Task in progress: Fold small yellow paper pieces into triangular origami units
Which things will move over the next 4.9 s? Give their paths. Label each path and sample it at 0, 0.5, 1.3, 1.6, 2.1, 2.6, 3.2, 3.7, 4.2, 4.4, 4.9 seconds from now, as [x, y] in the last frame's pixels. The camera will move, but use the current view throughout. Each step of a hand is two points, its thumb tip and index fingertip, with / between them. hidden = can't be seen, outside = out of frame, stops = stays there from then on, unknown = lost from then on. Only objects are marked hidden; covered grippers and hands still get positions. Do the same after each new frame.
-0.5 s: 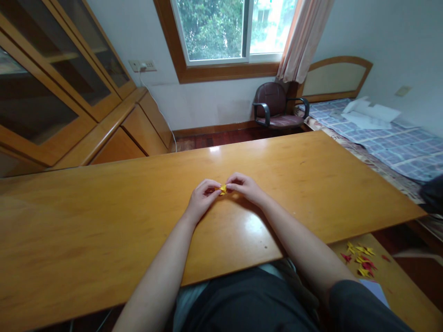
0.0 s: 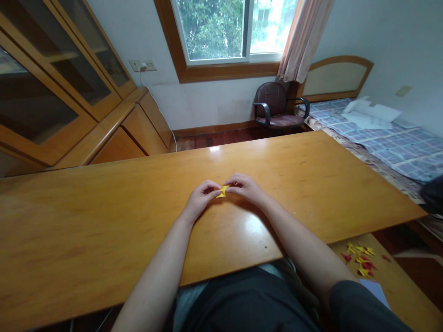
small yellow folded origami paper: [223, 192] [222, 194] [222, 194] [223, 194] [223, 193] [219, 186] [219, 183] [220, 183] [220, 184] [222, 183] [224, 183]
left hand: [221, 192]/[220, 190] [221, 193]/[220, 191] [221, 193]/[222, 193] [221, 192]/[222, 193] [221, 192]/[221, 193] [218, 189]/[217, 180] [214, 187]/[212, 177] [216, 188]/[216, 179] [217, 190]/[218, 180] [218, 191]/[220, 180] [220, 189]/[222, 185]

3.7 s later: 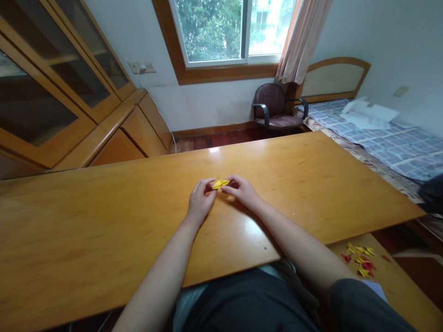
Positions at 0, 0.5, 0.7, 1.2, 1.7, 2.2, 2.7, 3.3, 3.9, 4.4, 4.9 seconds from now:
left hand: [216, 189]/[216, 181] [217, 191]/[218, 182] [218, 192]/[220, 182] [220, 191]/[222, 186] [216, 189]/[218, 187] [219, 189]/[221, 187] [219, 189]/[220, 188] [219, 188]/[219, 189] [218, 189]/[220, 188] [216, 188]/[217, 187] [223, 192]/[221, 185]

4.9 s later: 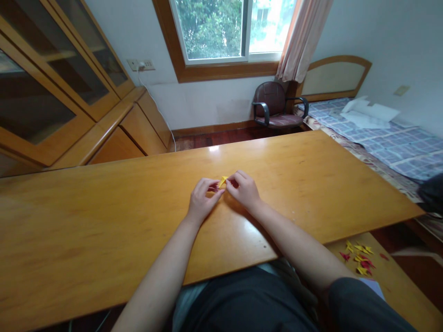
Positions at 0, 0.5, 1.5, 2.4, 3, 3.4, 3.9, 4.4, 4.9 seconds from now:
small yellow folded origami paper: [224, 181] [222, 181] [219, 194] [218, 195] [220, 190] [221, 192] [222, 194] [221, 196] [221, 191]
left hand: [222, 191]/[220, 183] [218, 188]/[218, 186] [218, 189]/[218, 188] [219, 188]/[218, 187] [218, 187]/[219, 187] [220, 188]/[220, 189] stops
right hand: [228, 182]/[229, 185] [227, 183]/[227, 186] [221, 189]/[219, 190] [220, 189]/[221, 191] [222, 186]/[223, 187] [223, 186]/[222, 186] [223, 187]/[222, 188] [223, 188]/[223, 190] [222, 189]/[221, 186]

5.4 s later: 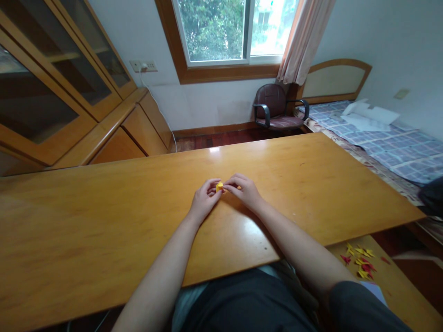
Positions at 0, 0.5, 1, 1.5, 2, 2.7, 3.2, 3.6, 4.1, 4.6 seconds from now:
left hand: [223, 191]/[220, 182] [222, 191]/[225, 185] [222, 190]/[223, 188] [221, 188]/[221, 191] [217, 185]/[217, 190] [220, 189]/[220, 188] [221, 189]/[220, 187] [221, 189]/[221, 188] [220, 188]/[221, 188] [219, 187]/[214, 182]

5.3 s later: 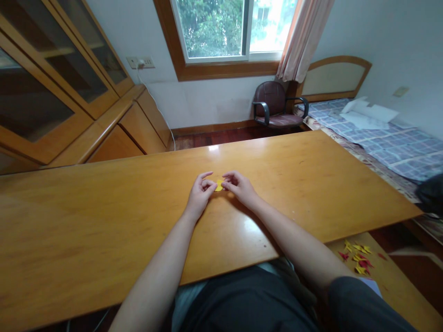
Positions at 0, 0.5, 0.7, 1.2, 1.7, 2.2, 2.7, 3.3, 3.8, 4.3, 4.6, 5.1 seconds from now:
left hand: [217, 185]/[213, 173] [216, 184]/[211, 176] [215, 183]/[209, 175] [216, 184]/[211, 176] [215, 183]/[209, 176] [212, 181]/[210, 177] [217, 185]/[217, 188] stops
right hand: [223, 184]/[223, 178] [224, 183]/[226, 178] [223, 184]/[225, 178] [220, 188]/[222, 184] [220, 187]/[223, 189] [220, 188]/[221, 190] [220, 189]/[222, 190] [220, 190]/[222, 192] [221, 186]/[223, 191] stops

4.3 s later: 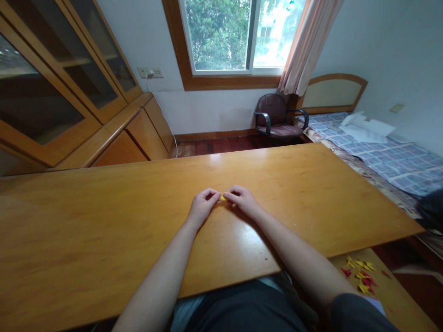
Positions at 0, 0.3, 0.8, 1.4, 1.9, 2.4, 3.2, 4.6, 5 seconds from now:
left hand: [221, 194]/[220, 198] [221, 194]/[220, 199] [219, 192]/[218, 197] [222, 195]/[222, 197] [220, 195]/[218, 192] [218, 194]/[214, 186] [220, 194]/[219, 195] stops
right hand: [225, 194]/[226, 199] [225, 194]/[227, 199] [226, 193]/[227, 197] [226, 194]/[226, 191] [228, 192]/[228, 189] [226, 196]/[226, 188] [225, 198]/[225, 189] [227, 197]/[229, 188] [227, 196]/[229, 188]

